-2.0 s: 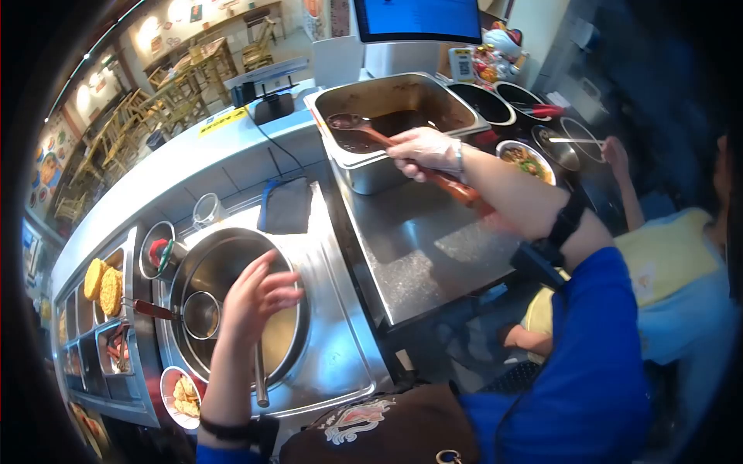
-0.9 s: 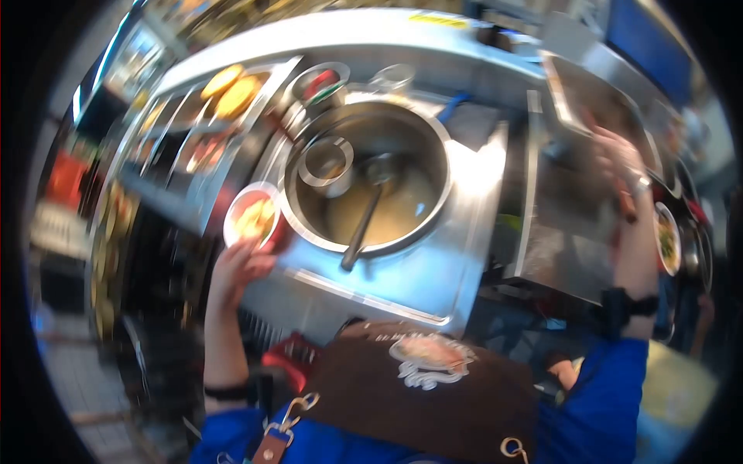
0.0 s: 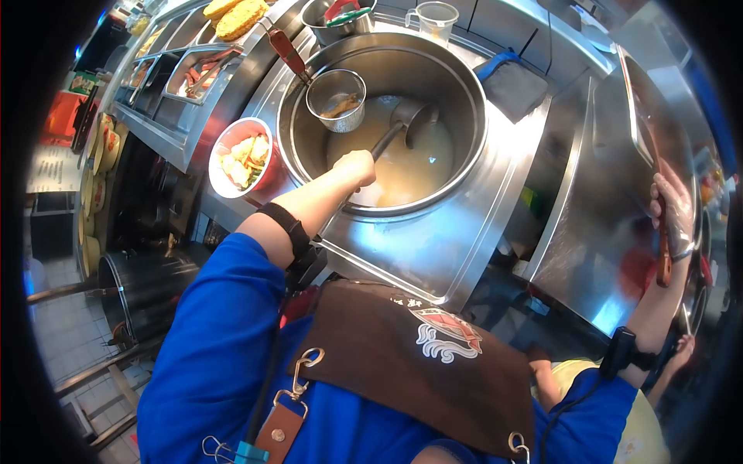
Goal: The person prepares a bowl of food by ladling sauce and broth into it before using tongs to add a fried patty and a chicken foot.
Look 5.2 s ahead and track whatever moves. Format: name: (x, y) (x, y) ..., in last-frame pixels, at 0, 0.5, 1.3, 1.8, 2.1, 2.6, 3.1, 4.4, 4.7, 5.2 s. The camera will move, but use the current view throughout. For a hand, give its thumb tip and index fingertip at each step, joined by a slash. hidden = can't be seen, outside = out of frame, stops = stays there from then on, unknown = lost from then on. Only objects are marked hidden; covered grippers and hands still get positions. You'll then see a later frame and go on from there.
long wooden spoon: (658, 180) (664, 163) (665, 172) (665, 181) (662, 171) (684, 160) (530, 161) (431, 146) (422, 159) (432, 153)
long-handled steel ladle: (378, 151) (376, 172) (357, 197) (411, 194) (446, 187) (468, 181) (357, 210) (296, 200) stops
left hand: (362, 175)/(362, 177) (366, 192)/(353, 200) (312, 267)/(322, 246) (333, 267)/(347, 242) (365, 256)/(379, 233) (422, 240)/(428, 225) (328, 276)/(345, 256) (274, 256)/(285, 246) stops
right hand: (658, 175)/(657, 159) (669, 170)/(665, 157) (663, 183)/(660, 168) (667, 179)/(663, 176) (663, 181)/(659, 165) (692, 185)/(685, 158) (530, 186)/(527, 158) (456, 168)/(445, 149) (435, 172)/(427, 147) (444, 170)/(441, 151)

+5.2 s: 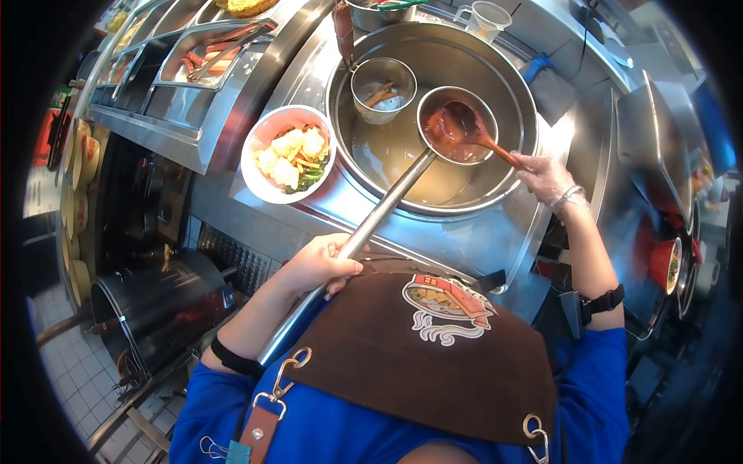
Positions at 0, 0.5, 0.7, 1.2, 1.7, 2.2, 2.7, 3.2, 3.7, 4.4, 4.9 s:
long wooden spoon: (505, 155) (507, 146) (506, 160) (503, 155) (506, 154) (504, 155) (587, 152) hidden hidden hidden hidden
long-handled steel ladle: (388, 203) (389, 203) (389, 201) (393, 197) (395, 197) (395, 197) (396, 197) (404, 231) (429, 266) (443, 228) (512, 171)
left hand: (360, 268)/(368, 253) (359, 269)/(369, 254) (360, 267)/(369, 254) (360, 266)/(368, 252) (360, 266)/(366, 252) (362, 266)/(366, 251) (358, 265)/(365, 247) (402, 287)/(402, 262) (441, 289)/(436, 288) (458, 263)/(451, 279) (375, 262)/(397, 259)
right hand: (518, 174)/(511, 154) (527, 158)/(518, 146) (524, 173)/(518, 168) (520, 177)/(517, 159) (527, 177)/(523, 159) (523, 175)/(518, 158) (598, 188)/(598, 175) (523, 35)/(516, 26) (403, 168)/(385, 162) (431, 173)/(440, 186) (487, 140)/(489, 145)

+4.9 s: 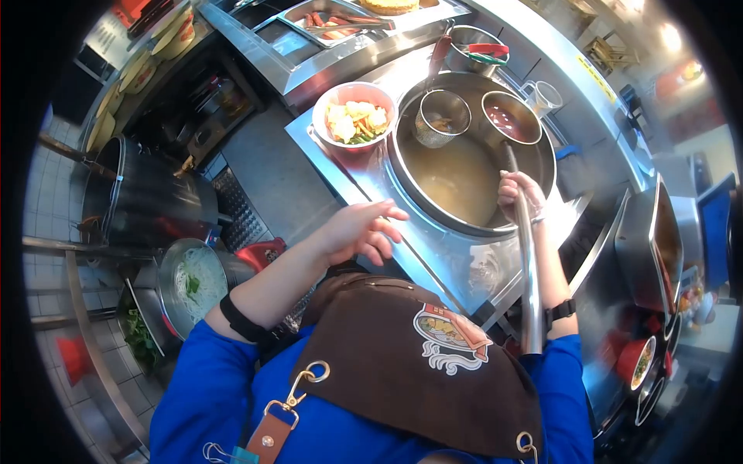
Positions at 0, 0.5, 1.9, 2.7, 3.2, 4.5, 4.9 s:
long wooden spoon: hidden hidden hidden hidden hidden (658, 253) (675, 265)
long-handled steel ladle: (520, 203) (503, 203) (431, 157) (431, 163) (440, 162) (456, 177) (466, 182)
left hand: (390, 204)/(404, 222) (318, 172)/(328, 173) (269, 142)/(268, 138) (269, 143)/(266, 140) (304, 144)/(313, 142) (403, 220)/(410, 208) (416, 226)/(421, 213)
right hand: (509, 171)/(509, 176) (496, 213)/(493, 208) (420, 188)/(427, 180) (425, 202)/(430, 191) (424, 193)/(431, 185) (661, 267)/(663, 272) (681, 280)/(681, 280)

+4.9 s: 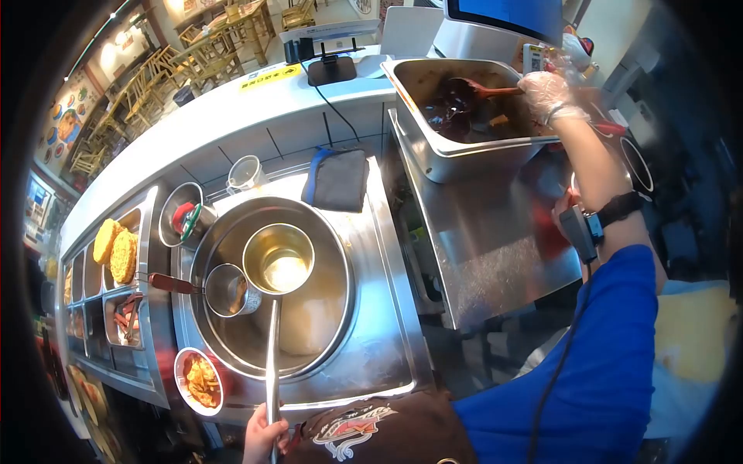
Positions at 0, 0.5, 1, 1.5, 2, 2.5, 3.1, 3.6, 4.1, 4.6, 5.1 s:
long wooden spoon: (505, 92) (501, 97) (496, 103) (491, 109) (495, 133) (475, 103) (523, 96) (502, 105) (495, 109) (494, 113) (484, 109)
long-handled steel ladle: (273, 350) (270, 377) (273, 387) (277, 372) (283, 355) (284, 354) (280, 350) stops
left hand: (285, 425)/(280, 406) (292, 424)/(287, 400) (298, 426)/(293, 407) (300, 428)/(291, 401) (299, 426)/(293, 408) (298, 427)/(293, 409) (293, 423)/(289, 405) (289, 416)/(285, 396) stops
right hand: (528, 92)/(528, 91) (505, 123)/(515, 108) (530, 97)/(532, 87) (504, 103)/(496, 98) (517, 138)/(519, 136) (495, 120)/(497, 123) (534, 100)/(534, 99) (511, 108)/(514, 108) (508, 113)/(511, 113) (511, 114)/(511, 114) (504, 118)/(500, 113)

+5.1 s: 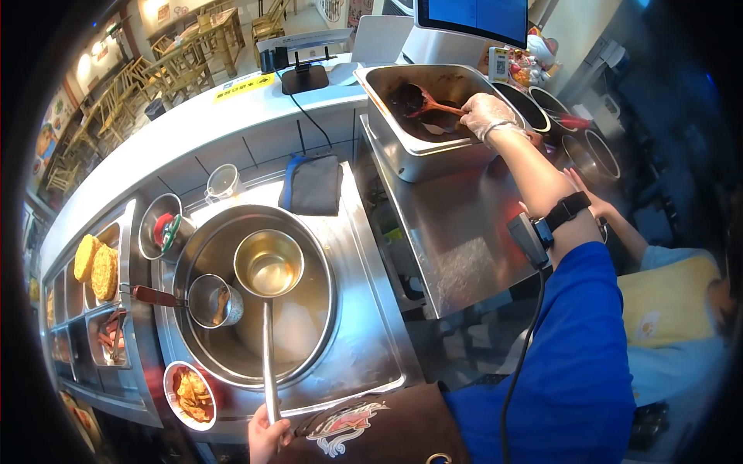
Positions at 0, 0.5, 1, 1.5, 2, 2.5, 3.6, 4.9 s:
long wooden spoon: (453, 110) (438, 107) (468, 111) (462, 105) (442, 90) (227, 324) (185, 399) (194, 383)
long-handled steel ladle: (268, 354) (265, 355) (251, 338) (266, 332) (272, 346) (257, 435) (253, 453) (249, 452)
left hand: (285, 425)/(279, 404) (285, 427)/(277, 407) (272, 418)/(266, 393) (284, 418)/(277, 391) (290, 416)/(289, 390) outside/(285, 459) outside outside
right hand: (471, 118)/(468, 113) (453, 114)/(452, 105) (478, 124)/(481, 128) (478, 118)/(478, 110) (475, 110)/(468, 103) (260, 326)/(250, 314) (199, 394)/(187, 392) (213, 383)/(200, 375)

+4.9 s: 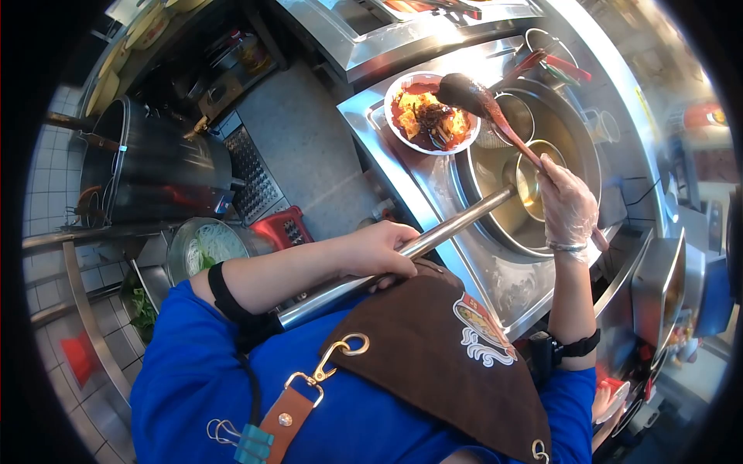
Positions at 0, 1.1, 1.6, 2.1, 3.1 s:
long wooden spoon: (519, 144) (518, 148) (511, 156) (514, 145) (523, 150)
right hand: (542, 177)/(544, 160) (535, 178)/(539, 163) (530, 184)/(532, 167) (527, 168)/(531, 151) (539, 174)/(539, 159)

